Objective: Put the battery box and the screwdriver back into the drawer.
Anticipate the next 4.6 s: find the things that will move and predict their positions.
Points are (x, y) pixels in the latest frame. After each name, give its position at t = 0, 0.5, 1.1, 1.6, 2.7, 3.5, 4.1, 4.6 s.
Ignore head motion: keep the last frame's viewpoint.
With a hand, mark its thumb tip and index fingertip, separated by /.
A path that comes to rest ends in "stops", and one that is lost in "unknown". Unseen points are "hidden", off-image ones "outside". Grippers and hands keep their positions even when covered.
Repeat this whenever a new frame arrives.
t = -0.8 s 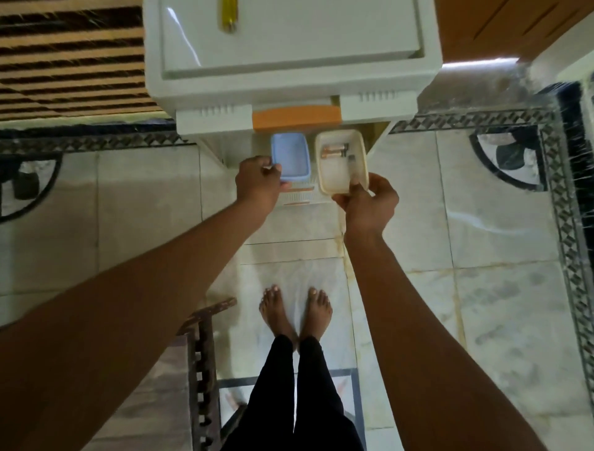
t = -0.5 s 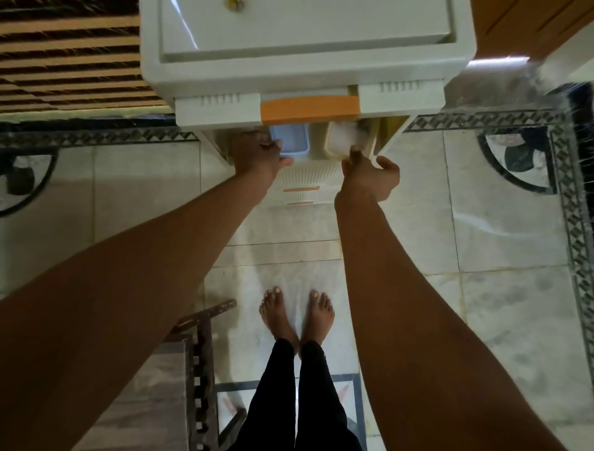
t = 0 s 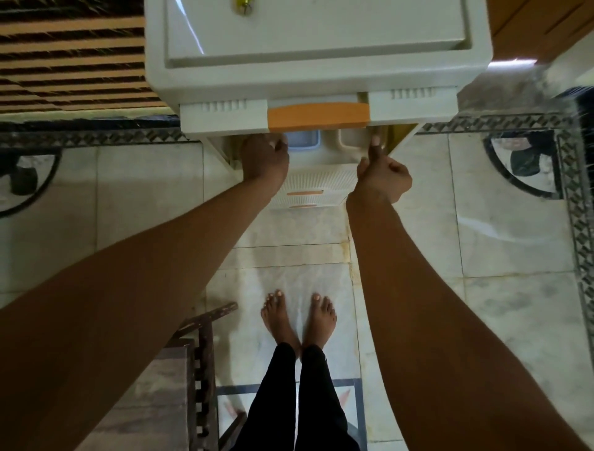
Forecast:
yellow screwdriver: (243, 6) (243, 6) (289, 38) (273, 174) hidden hidden hidden hidden
ribbed white drawer flap with orange handle: (318, 113) (318, 113) (318, 113) (318, 113) (314, 115) (326, 203) (327, 142) (332, 144)
left hand: (282, 139)/(282, 146) (282, 111)/(293, 101) (256, 26)/(258, 18) (263, 188)/(260, 190) (266, 171)/(260, 153) (280, 156)/(269, 37) (243, 106)/(267, 35) (243, 89)/(264, 36)
right hand: (371, 142)/(376, 157) (386, 116)/(395, 109) (367, 94)/(377, 52) (366, 103)/(386, 45) (348, 135)/(347, 102) (346, 254)/(354, 268) (316, 197)/(312, 166) (334, 155)/(373, 164)

